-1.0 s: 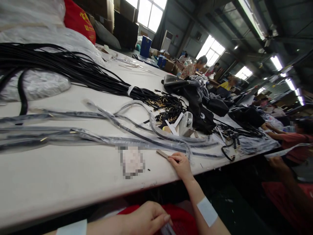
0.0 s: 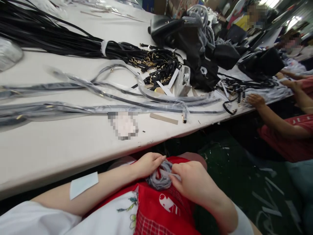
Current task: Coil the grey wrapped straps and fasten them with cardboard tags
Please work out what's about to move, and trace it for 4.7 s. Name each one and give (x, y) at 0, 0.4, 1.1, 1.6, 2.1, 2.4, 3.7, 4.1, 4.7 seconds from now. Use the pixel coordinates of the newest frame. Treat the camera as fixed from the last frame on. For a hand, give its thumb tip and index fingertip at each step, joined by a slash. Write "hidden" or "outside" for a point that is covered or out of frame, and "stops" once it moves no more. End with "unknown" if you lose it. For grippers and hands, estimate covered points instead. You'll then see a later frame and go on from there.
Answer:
grey wrapped strap: (159, 177) (160, 176) (161, 186) (167, 187) (169, 172) (164, 171) (164, 138) (165, 135) (165, 133)
cardboard tag strip: (170, 174) (174, 180) (173, 177) (172, 175) (172, 159) (169, 158) (164, 138) (164, 135) (164, 132)
left hand: (169, 157)/(165, 168) (168, 159)/(163, 169) (170, 164)/(167, 174) (174, 169)/(170, 180) (169, 162)/(169, 168) (166, 159)/(166, 163) (170, 136)/(170, 136) unknown
right hand: (171, 174)/(174, 177) (170, 178)/(174, 181) (169, 173)/(169, 174) (172, 162)/(173, 164) (171, 155)/(170, 161) (171, 157)/(170, 164) (190, 106)/(189, 102) (186, 78)/(184, 85) (190, 96)/(187, 101)

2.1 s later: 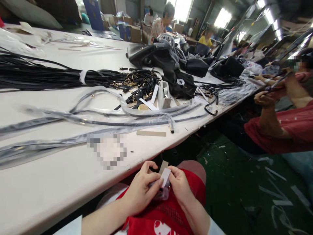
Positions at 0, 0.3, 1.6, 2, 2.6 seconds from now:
grey wrapped strap: (163, 191) (158, 191) (152, 154) (152, 152) (152, 149)
cardboard tag strip: (165, 176) (161, 174) (152, 154) (152, 152) (151, 149)
left hand: (161, 179)/(163, 187) (158, 177)/(159, 182) (156, 152)/(159, 151) unknown
right hand: (164, 171)/(163, 177) (163, 173)/(163, 182) (172, 118)/(170, 114) (165, 92)/(165, 98) (169, 108)/(170, 113)

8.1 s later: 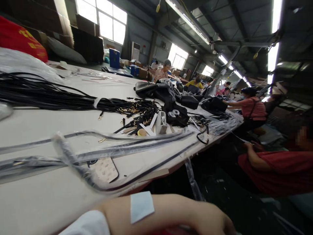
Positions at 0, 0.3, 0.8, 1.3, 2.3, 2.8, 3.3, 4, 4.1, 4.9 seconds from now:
grey wrapped strap: (193, 181) (184, 182) (168, 191) (160, 199) (173, 193) (163, 196) (155, 206) (163, 187) (167, 187) (156, 183)
left hand: (239, 229)/(228, 221) (171, 181)/(173, 183) (169, 204)/(166, 204) (160, 214)/(157, 220) (161, 203)/(165, 208) (165, 195)/(161, 210) (159, 198)/(149, 215) (160, 181)/(164, 182) (163, 194)/(162, 201) (156, 174)/(158, 174)
right hand: (196, 193)/(193, 195) (197, 178)/(198, 176) (170, 183)/(166, 178) (166, 188)/(157, 188) (183, 183)/(177, 182) (168, 190)/(162, 198) (159, 207)/(154, 214) (164, 200)/(166, 208) (172, 182)/(174, 192) (156, 219)/(148, 234)

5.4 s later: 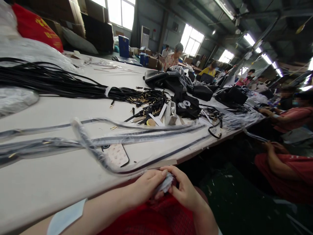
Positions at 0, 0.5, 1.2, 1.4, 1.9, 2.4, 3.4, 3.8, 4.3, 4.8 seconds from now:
grey wrapped strap: (165, 183) (158, 159) (158, 170) (162, 168) (169, 200) (165, 179) (168, 169) (162, 188) (155, 208) (156, 199)
left hand: (169, 169)/(170, 192) (162, 159)/(162, 157) (156, 153)/(169, 165) (167, 179)/(169, 169) (170, 213)/(153, 209) (165, 163)/(170, 186) (167, 189)/(168, 185) (171, 187)/(162, 200) (162, 187)/(163, 203) (162, 181)/(161, 188)
right hand: (170, 189)/(163, 172) (160, 221)/(156, 227) (149, 201)/(144, 204) (158, 214)/(149, 220) (177, 216)/(174, 208) (174, 183)/(170, 173) (176, 185)/(167, 196) (196, 174)/(177, 179) (161, 200)/(158, 190) (169, 180)/(164, 179)

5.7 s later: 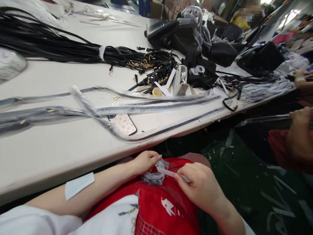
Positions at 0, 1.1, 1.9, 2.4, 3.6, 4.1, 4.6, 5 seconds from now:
grey wrapped strap: (155, 174) (162, 176) (160, 174) (163, 174) hidden hidden (163, 136) (163, 131)
cardboard tag strip: (168, 172) (168, 166) (165, 164) (167, 166) hidden hidden (164, 134) (164, 128)
left hand: (166, 155)/(159, 165) (169, 166)/(161, 175) (166, 165)/(161, 171) (166, 171)/(166, 163) unknown
right hand: (177, 175)/(181, 181) (169, 153)/(168, 166) (168, 161)/(166, 161) (165, 168)/(167, 169) unknown

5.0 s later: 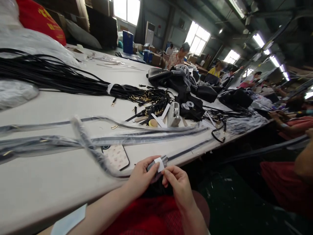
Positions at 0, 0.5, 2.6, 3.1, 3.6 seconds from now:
grey wrapped strap: (157, 167) (157, 164) hidden (187, 106) hidden
right hand: (165, 171)/(162, 175) (159, 171)/(157, 177) (176, 99)/(177, 99) (187, 107)/(188, 107) (189, 116)/(190, 113)

